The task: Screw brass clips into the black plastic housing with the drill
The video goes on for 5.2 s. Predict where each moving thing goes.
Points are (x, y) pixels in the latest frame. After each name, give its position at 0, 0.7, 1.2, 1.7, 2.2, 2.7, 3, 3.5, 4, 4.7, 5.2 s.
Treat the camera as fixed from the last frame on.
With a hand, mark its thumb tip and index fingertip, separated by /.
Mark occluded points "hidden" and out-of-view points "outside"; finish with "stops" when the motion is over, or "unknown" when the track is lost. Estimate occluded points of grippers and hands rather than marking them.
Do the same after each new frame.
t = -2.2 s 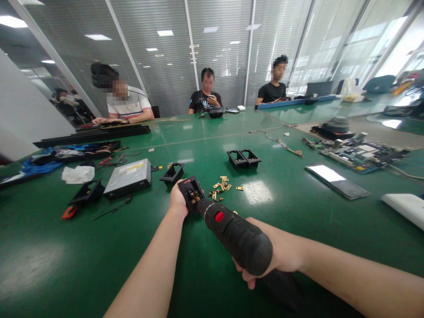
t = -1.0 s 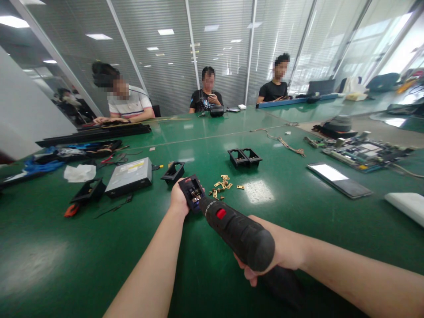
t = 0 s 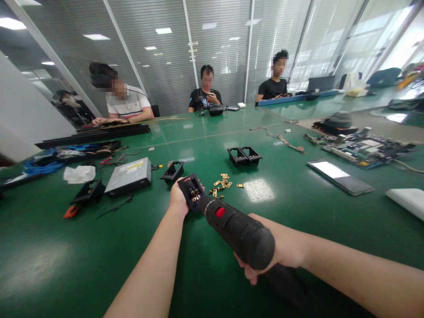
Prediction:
black cordless drill: (237, 230) (236, 230) (236, 231) (236, 230) (234, 234) (234, 230) (232, 231) (234, 230) (233, 235) (243, 220) (244, 220)
right hand: (250, 293)/(245, 266) (252, 293)/(246, 265) (250, 292)/(246, 265) (250, 292)/(247, 266) (255, 309)/(218, 242) (251, 292)/(226, 251) (251, 293)/(240, 256) (253, 295)/(234, 255) (251, 302)/(246, 274) (242, 258)/(225, 200) (246, 266)/(221, 206)

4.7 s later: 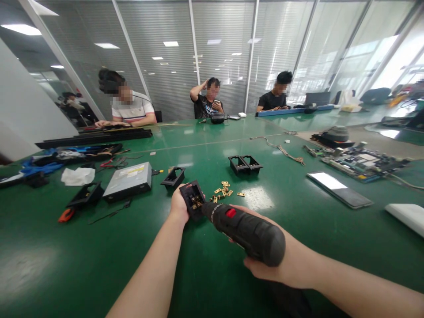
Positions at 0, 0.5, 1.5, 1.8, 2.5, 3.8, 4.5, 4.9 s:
right hand: (246, 272)/(229, 209) (250, 280)/(224, 215) (242, 282)/(225, 217) (243, 280)/(226, 217) (243, 279)/(225, 215) (245, 281)/(225, 212) stops

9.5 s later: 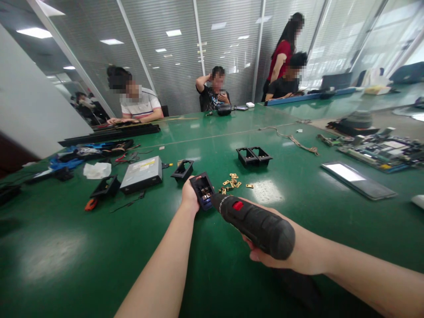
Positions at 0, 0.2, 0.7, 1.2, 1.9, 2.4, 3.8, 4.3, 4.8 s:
right hand: (253, 262)/(234, 200) (254, 262)/(235, 201) (254, 262)/(235, 200) (253, 262)/(233, 198) (253, 265)/(231, 199) (254, 267)/(231, 199) (253, 269)/(230, 200) (251, 271)/(242, 248) (251, 273)/(256, 254)

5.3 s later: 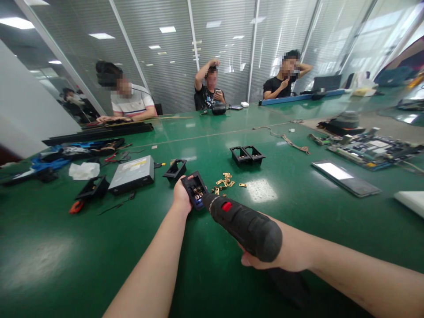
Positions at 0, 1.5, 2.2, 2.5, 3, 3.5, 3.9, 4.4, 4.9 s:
black cordless drill: (243, 224) (240, 226) (238, 233) (238, 233) (238, 232) (239, 231) (242, 223) stops
right hand: (243, 272)/(248, 253) (242, 270)/(225, 224) (241, 282)/(213, 217) (237, 288)/(212, 218) (239, 285)/(213, 222) (240, 282)/(228, 240) (250, 279)/(235, 249) (250, 281)/(245, 263) (252, 284)/(243, 261)

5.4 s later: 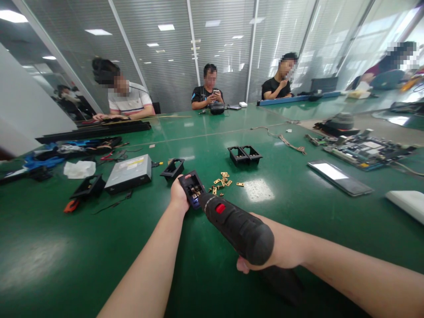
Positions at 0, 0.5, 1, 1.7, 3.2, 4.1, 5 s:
right hand: (243, 281)/(222, 245) (242, 280)/(232, 251) (244, 277)/(241, 260) (243, 282)/(240, 263) (242, 280)/(228, 244) (241, 279)/(216, 206) (239, 278)/(214, 206)

